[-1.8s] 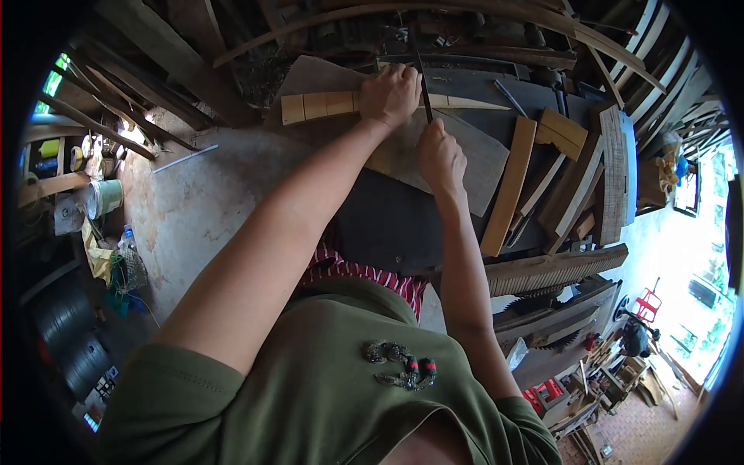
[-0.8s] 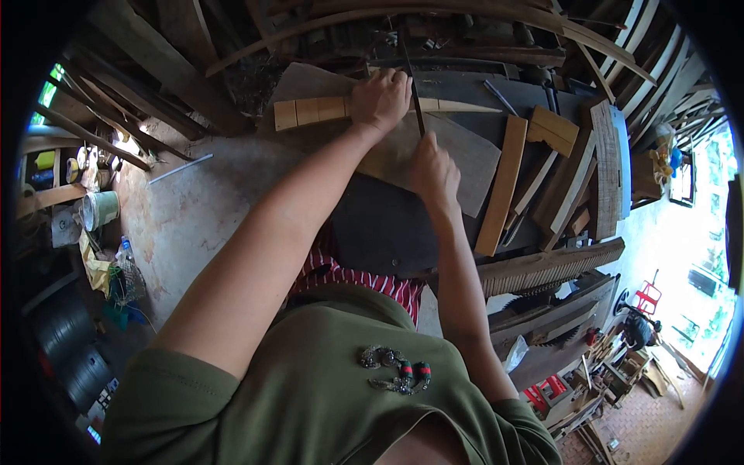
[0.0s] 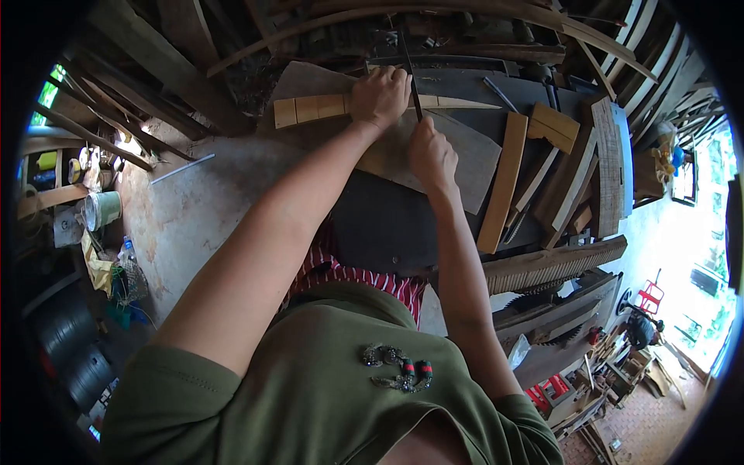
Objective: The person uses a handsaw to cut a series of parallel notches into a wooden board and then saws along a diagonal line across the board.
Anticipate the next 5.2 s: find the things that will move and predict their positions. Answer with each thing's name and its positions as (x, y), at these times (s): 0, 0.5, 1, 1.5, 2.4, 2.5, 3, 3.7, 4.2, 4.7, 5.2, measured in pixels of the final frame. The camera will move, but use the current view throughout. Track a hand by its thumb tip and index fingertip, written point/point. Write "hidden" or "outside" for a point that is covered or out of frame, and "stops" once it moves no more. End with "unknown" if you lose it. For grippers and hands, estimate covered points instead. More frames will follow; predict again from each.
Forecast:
handsaw with thin dark blade: (414, 91) (413, 87) (414, 97) (418, 108) (418, 117) (420, 117) (415, 97) (419, 109) (420, 114) (419, 109) (417, 98)
right hand: (420, 136)/(425, 137) (418, 125)/(423, 124) (421, 136)/(426, 137) (421, 151)/(426, 151) (423, 162)/(428, 164) (423, 164)/(429, 167) (423, 137)/(427, 137) (423, 154)/(427, 153) (422, 159)/(427, 158) (422, 152)/(427, 155) (422, 138)/(427, 142)

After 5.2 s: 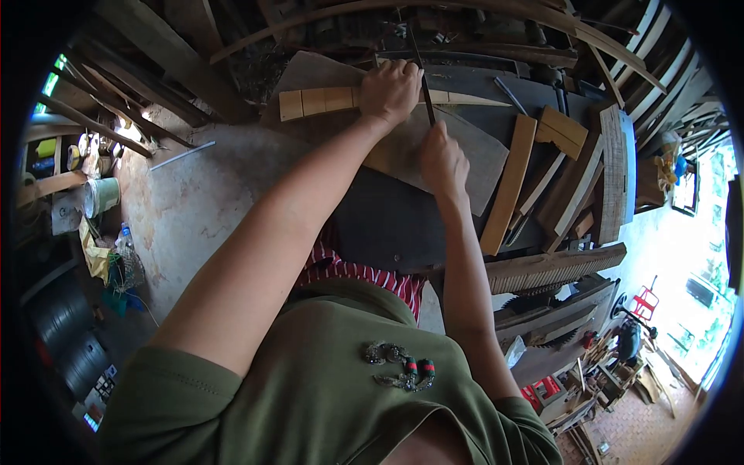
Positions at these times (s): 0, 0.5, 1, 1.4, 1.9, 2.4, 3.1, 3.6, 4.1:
right hand: (430, 137)/(435, 140) (431, 131)/(434, 131) (430, 133)/(434, 133) (429, 126)/(434, 125) (427, 120)/(433, 119) (431, 143)/(436, 142) (430, 126)/(435, 125) (429, 119)/(433, 120) (431, 136)/(435, 135)

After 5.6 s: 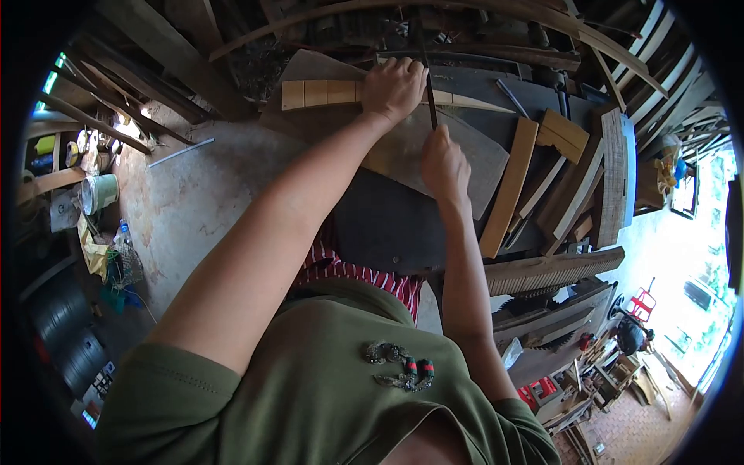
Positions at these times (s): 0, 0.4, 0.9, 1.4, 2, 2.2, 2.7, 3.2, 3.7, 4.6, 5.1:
right hand: (431, 138)/(435, 142) (432, 150)/(435, 150) (429, 127)/(436, 133) (430, 126)/(436, 124) (431, 148)/(435, 149) (433, 134)/(437, 136) (433, 123)/(436, 123) (435, 134)/(440, 134) (432, 135)/(438, 140) (434, 142)/(439, 143) (431, 154)/(436, 158)

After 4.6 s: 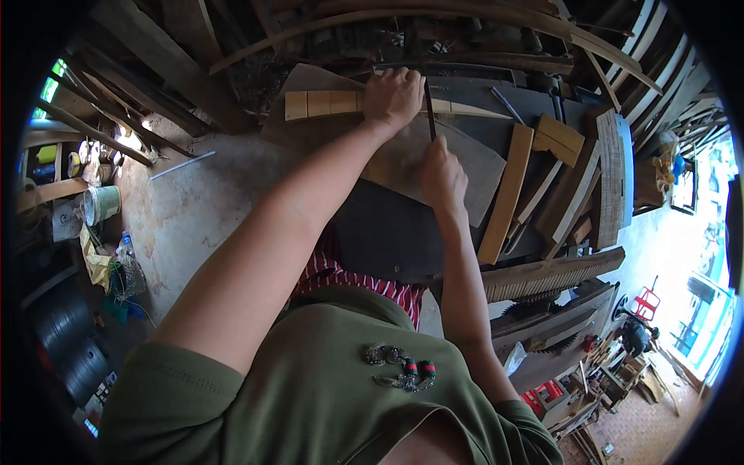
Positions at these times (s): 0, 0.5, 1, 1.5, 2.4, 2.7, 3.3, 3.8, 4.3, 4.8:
handsaw with thin dark blade: (430, 108) (431, 118) (431, 124) (430, 117) (431, 115) (431, 112) (431, 111) (430, 99) (429, 92) (429, 92)
right hand: (432, 152)/(436, 152) (429, 164)/(434, 168) (430, 174)/(433, 175) (429, 160)/(434, 163) (430, 159)/(434, 161) (431, 160)/(435, 160) (431, 154)/(436, 157) (431, 138)/(436, 141) (432, 134)/(436, 134) (431, 134)/(434, 135)

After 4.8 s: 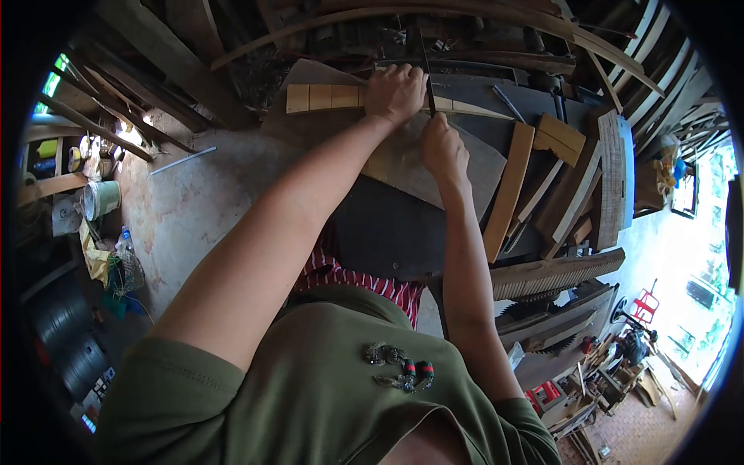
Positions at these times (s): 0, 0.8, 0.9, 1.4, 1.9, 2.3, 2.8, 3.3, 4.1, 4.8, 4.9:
handsaw with thin dark blade: (430, 88) (431, 96) (430, 90) (430, 94) (431, 109) (430, 99) (431, 109) (433, 118) (431, 96) (433, 118) (432, 96)
right hand: (431, 130)/(435, 132) (433, 138)/(438, 138) (431, 133)/(435, 134) (434, 136)/(437, 139) (431, 152)/(436, 155) (431, 136)/(437, 139) (432, 153)/(436, 155) (431, 162)/(435, 163) (431, 133)/(439, 137) (434, 165)/(438, 166) (433, 134)/(437, 136)

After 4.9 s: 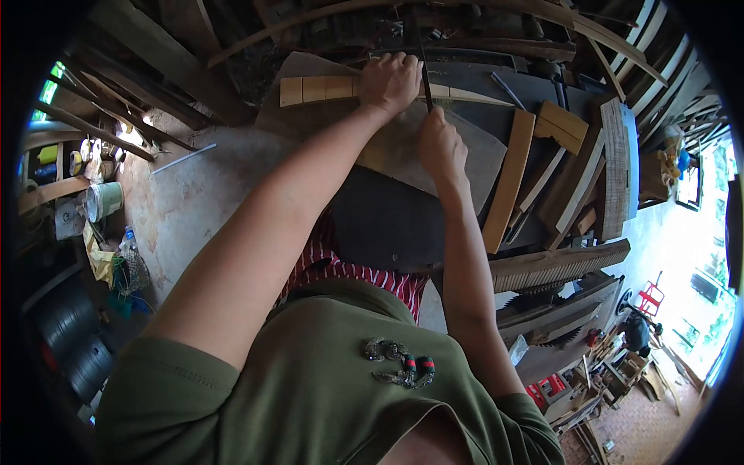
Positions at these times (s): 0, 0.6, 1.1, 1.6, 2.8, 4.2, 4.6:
handsaw with thin dark blade: (427, 84) (427, 89) (428, 100) (429, 106) (427, 85) (428, 100) (428, 96)
right hand: (429, 122)/(433, 124) (430, 135)/(435, 134) (429, 148)/(434, 150) (429, 152)/(433, 153) (432, 132)/(435, 132) (426, 143)/(433, 147) (429, 141)/(432, 143)

